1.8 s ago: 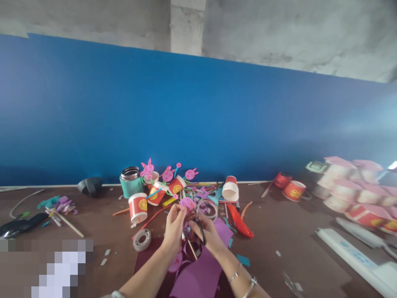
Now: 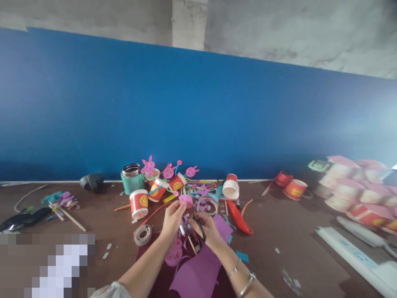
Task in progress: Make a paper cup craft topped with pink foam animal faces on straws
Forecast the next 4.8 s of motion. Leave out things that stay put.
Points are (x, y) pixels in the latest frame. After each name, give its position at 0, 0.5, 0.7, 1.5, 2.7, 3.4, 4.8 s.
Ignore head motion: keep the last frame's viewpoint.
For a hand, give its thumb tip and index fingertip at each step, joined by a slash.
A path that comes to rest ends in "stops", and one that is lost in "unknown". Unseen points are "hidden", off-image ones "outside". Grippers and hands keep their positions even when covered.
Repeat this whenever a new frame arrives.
black-handled scissors: (197, 222) (197, 224) (197, 225) (197, 224) (202, 214) (206, 213) (196, 223)
small pink foam piece: (185, 201) (185, 202) (185, 202) (185, 204) (189, 209) (195, 205) (191, 202)
left hand: (188, 202)/(190, 202) (187, 204)/(189, 203) (187, 202)/(189, 204) (189, 205)/(190, 208) (192, 213)/(193, 218) (194, 209)/(191, 213) (187, 204)/(186, 207)
right hand: (187, 220)/(191, 226) (186, 221)/(190, 225) (187, 221)/(189, 225) (186, 222)/(188, 225) (192, 214)/(194, 215) (198, 211)/(201, 219) (187, 224)/(189, 227)

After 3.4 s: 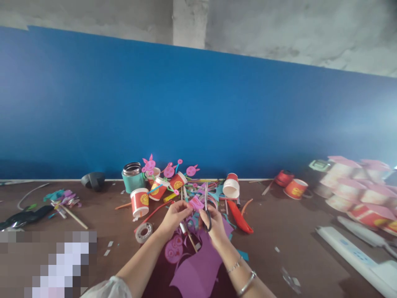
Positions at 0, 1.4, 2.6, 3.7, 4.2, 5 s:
black-handled scissors: (207, 212) (197, 222) stops
small pink foam piece: (195, 204) (191, 200) (191, 202) (192, 204) (191, 206) (189, 209)
left hand: (194, 208)/(191, 212) (188, 203)/(186, 206) (188, 206)/(186, 207) (190, 207)/(187, 210) (189, 209)/(186, 211) (184, 213)/(182, 213)
right hand: (198, 210)/(201, 217) (187, 223)/(190, 225) (187, 224)/(190, 225) (186, 223)/(189, 226) (187, 225)/(189, 231) (186, 230)/(189, 235)

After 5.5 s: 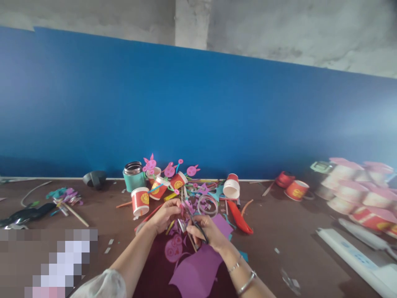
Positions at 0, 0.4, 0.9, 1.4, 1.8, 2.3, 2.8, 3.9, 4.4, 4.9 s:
black-handled scissors: (195, 223) (201, 214) (200, 216) (202, 216) (203, 215) (198, 219) stops
small pink foam piece: (188, 208) (190, 212) (189, 217) (192, 220) (188, 196) stops
left hand: (183, 211)/(180, 210) (188, 215)/(184, 214) (179, 238)/(186, 242) (189, 224)/(186, 225) (189, 201)/(186, 205) (193, 204)/(189, 209) stops
right hand: (186, 230)/(189, 234) (192, 215)/(196, 215) (194, 220)/(195, 221) (193, 221)/(196, 221) (193, 214)/(195, 216) (188, 220)/(191, 222) stops

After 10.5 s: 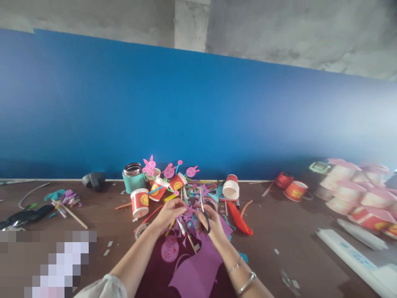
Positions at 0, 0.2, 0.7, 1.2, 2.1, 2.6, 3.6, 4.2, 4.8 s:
black-handled scissors: (204, 214) (204, 213) (202, 216) (196, 223) stops
small pink foam piece: (188, 209) (189, 207) (188, 201) (187, 201) (187, 201) (187, 202) (188, 204) (187, 205) (185, 208)
right hand: (195, 210)/(194, 210) (196, 212)/(198, 217) (192, 215)/(193, 217) (186, 223)/(186, 225) (185, 223)/(189, 225) (185, 224)/(190, 226) (186, 223)/(189, 226) (187, 225)/(190, 230) (188, 229)/(193, 234)

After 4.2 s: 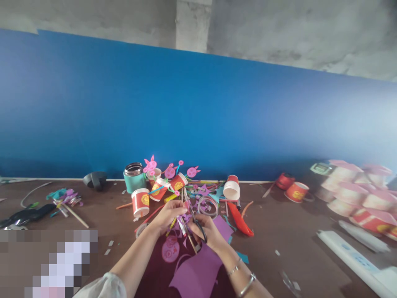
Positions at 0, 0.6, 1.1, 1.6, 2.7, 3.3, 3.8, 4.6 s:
small pink foam piece: (187, 205) (185, 208) (179, 211) hidden hidden hidden hidden hidden
thin white tape roll: (208, 207) (208, 207) (208, 207) (208, 207) (208, 207) (208, 207) (198, 202) (185, 214)
left hand: (188, 210)/(186, 213) (185, 212)/(183, 214) (180, 216)/(178, 217) (162, 257)/(169, 256) (145, 215)/(145, 205) (161, 223)/(164, 213) (178, 221)/(182, 205) (176, 221)/(182, 210)
right hand: (187, 225)/(190, 230) (188, 229)/(193, 234) (190, 222)/(194, 218) (194, 230)/(198, 221) (171, 249)/(167, 241) (204, 218)/(199, 215) (199, 212)/(195, 212) (186, 228)/(180, 223)

